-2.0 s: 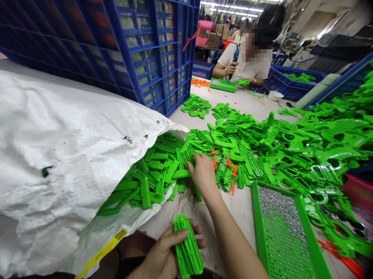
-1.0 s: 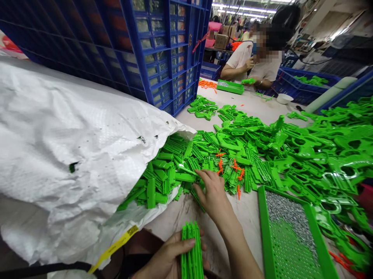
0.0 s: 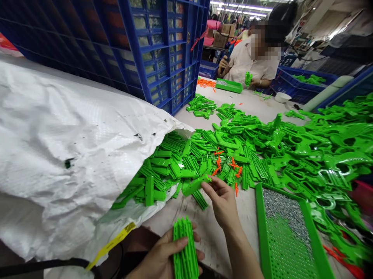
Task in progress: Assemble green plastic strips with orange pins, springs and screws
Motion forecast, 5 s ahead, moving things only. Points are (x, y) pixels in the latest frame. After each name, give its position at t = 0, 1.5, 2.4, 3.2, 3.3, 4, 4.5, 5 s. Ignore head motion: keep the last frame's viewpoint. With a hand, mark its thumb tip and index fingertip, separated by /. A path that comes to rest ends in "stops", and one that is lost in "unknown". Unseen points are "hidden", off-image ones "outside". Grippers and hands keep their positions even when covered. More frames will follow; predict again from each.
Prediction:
bunch of green plastic strips: (185, 249) (200, 239) (200, 244) (204, 255) (204, 255) (193, 246) (185, 242) (186, 244)
green plastic cover strip: hidden (199, 197) (199, 197) (199, 197) (199, 197) (199, 197) (201, 219) (199, 231)
green plastic cover strip: (196, 185) (229, 194) stops
orange plastic pin: hidden (222, 225) (217, 235) (209, 233) (210, 233) (196, 226) (187, 222) (189, 226)
orange plastic pin: hidden (235, 210) (220, 225) stops
left hand: (188, 237)/(193, 226) (204, 228)/(203, 218) (205, 234)/(203, 221) (211, 251)/(209, 236) (213, 251)/(212, 238) (198, 235)/(195, 227) (188, 229)/(187, 221) (192, 236)/(190, 225)
right hand: (204, 182)/(203, 177) (240, 218)/(239, 204) (227, 248)/(220, 237) (218, 248)/(211, 240) (217, 247)/(210, 238) (221, 228)/(216, 216) (209, 223)/(204, 215) (208, 246)/(206, 227)

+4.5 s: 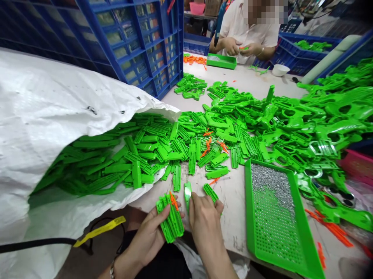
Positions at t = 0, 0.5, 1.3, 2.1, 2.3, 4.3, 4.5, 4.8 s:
bunch of green plastic strips: (170, 218) (170, 220) (180, 220) (228, 249) (238, 257) (240, 261) (240, 262) (237, 264)
green plastic cover strip: (188, 197) (183, 207) (190, 216) (239, 252) (251, 261) (253, 265) (253, 266) (248, 267)
orange plastic pin: (174, 201) (174, 204) (184, 197) (237, 222) (246, 228) (250, 235) (250, 236) (249, 239)
left hand: (173, 206)/(174, 200) (176, 212)/(176, 203) (187, 213)/(189, 206) (242, 244)/(240, 234) (256, 253)/(251, 246) (260, 260)/(255, 256) (258, 260)/(255, 256) (257, 263)/(250, 259)
right hand: (194, 200)/(191, 194) (191, 219)/(190, 203) (196, 234)/(198, 214) unknown

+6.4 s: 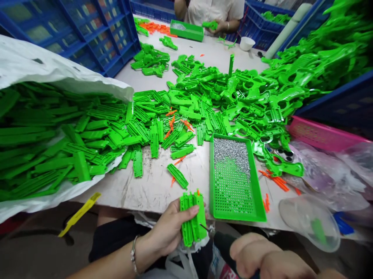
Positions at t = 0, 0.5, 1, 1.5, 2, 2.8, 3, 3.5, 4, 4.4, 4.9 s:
bunch of green plastic strips: (191, 219) (188, 227) (154, 220) (140, 224) (143, 212) (142, 210) (141, 210) (132, 210) (116, 212) (125, 210) (127, 207)
ribbed green plastic strip: (177, 176) (177, 176) (177, 176) (156, 227) (154, 210) hidden hidden hidden hidden hidden hidden
green plastic cover strip: (201, 217) (199, 224) hidden hidden hidden hidden hidden hidden hidden hidden hidden
green plastic cover strip: (138, 164) (138, 164) (138, 164) (138, 164) (138, 164) (138, 164) (138, 164) (138, 164) (159, 179) (167, 184) (148, 201)
orange plastic pin: (198, 192) (205, 220) hidden hidden hidden hidden hidden hidden hidden hidden hidden
orange plastic pin: (173, 181) (173, 181) (173, 181) (173, 181) (167, 178) (155, 192) (154, 192) (144, 194) (127, 196) (136, 195) (139, 185)
left hand: (201, 209)/(201, 207) (194, 236)/(198, 223) (164, 206)/(171, 198) (154, 212)/(163, 207) (150, 202)/(154, 193) (152, 202)/(153, 195) (150, 203)/(152, 197) (137, 199)/(142, 192) (119, 200)/(126, 191) (128, 199)/(136, 190) (136, 198)/(141, 188)

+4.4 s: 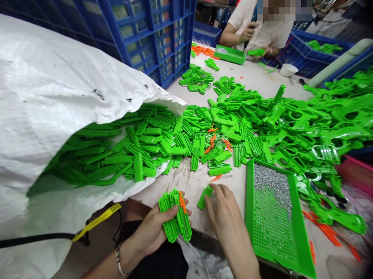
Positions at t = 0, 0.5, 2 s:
bunch of green plastic strips: (175, 216) (180, 214) (232, 243)
green plastic cover strip: (205, 198) (192, 212) (240, 247)
orange plastic pin: (182, 203) (188, 194) (241, 220)
left hand: (179, 206)/(182, 198) (190, 208)/(189, 198) (248, 241)/(244, 228)
right hand: (206, 197)/(206, 184) (204, 225)/(197, 206) outside

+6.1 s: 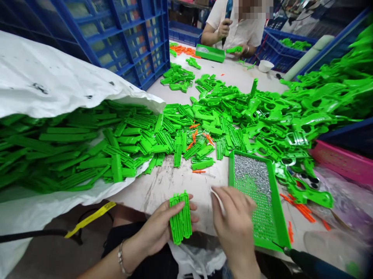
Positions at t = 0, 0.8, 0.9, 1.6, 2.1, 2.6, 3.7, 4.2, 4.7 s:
bunch of green plastic strips: (180, 218) (171, 214) (171, 214) (168, 212) (166, 212) (167, 211) (173, 213) (182, 214) (214, 236)
green plastic cover strip: (202, 164) (202, 164) (202, 164) (202, 164) (196, 168) (178, 198) (181, 196) (192, 208) (225, 236)
orange plastic pin: (199, 171) (181, 192) (181, 193) (177, 191) (174, 192) (176, 187) (180, 188) (189, 190) (227, 210)
dark blue electric screwdriver: (318, 265) (318, 265) (318, 265) (318, 265) (318, 265) (318, 265) (318, 265) (318, 265) outside
left hand: (185, 202)/(191, 198) (181, 202)/(186, 192) (182, 202)/(187, 192) (176, 200)/(183, 191) (171, 199)/(175, 192) (177, 202)/(179, 190) (183, 203)/(188, 193) (189, 202)/(194, 199) (231, 228)/(232, 224)
right hand: (209, 190)/(206, 181) (185, 201)/(179, 195) (185, 201)/(179, 194) (185, 212)/(177, 196) (201, 172)/(196, 165) (183, 210)/(180, 193) (185, 212)/(182, 195) (197, 232)/(199, 223) outside

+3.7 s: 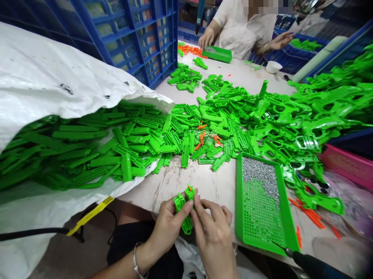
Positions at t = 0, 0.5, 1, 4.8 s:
bunch of green plastic strips: (184, 213) (192, 215) (224, 237) (223, 240)
green plastic cover strip: (191, 197) (202, 209) (235, 238) (230, 248)
orange plastic pin: (190, 188) (199, 191) (238, 212) (239, 232)
dark blue electric screwdriver: (315, 267) (315, 267) outside hidden
left hand: (193, 204)/(197, 194) (199, 203)/(203, 200) (242, 231)/(242, 226) (237, 245)/(234, 249)
right hand: (196, 212)/(193, 196) (208, 233)/(209, 224) unknown

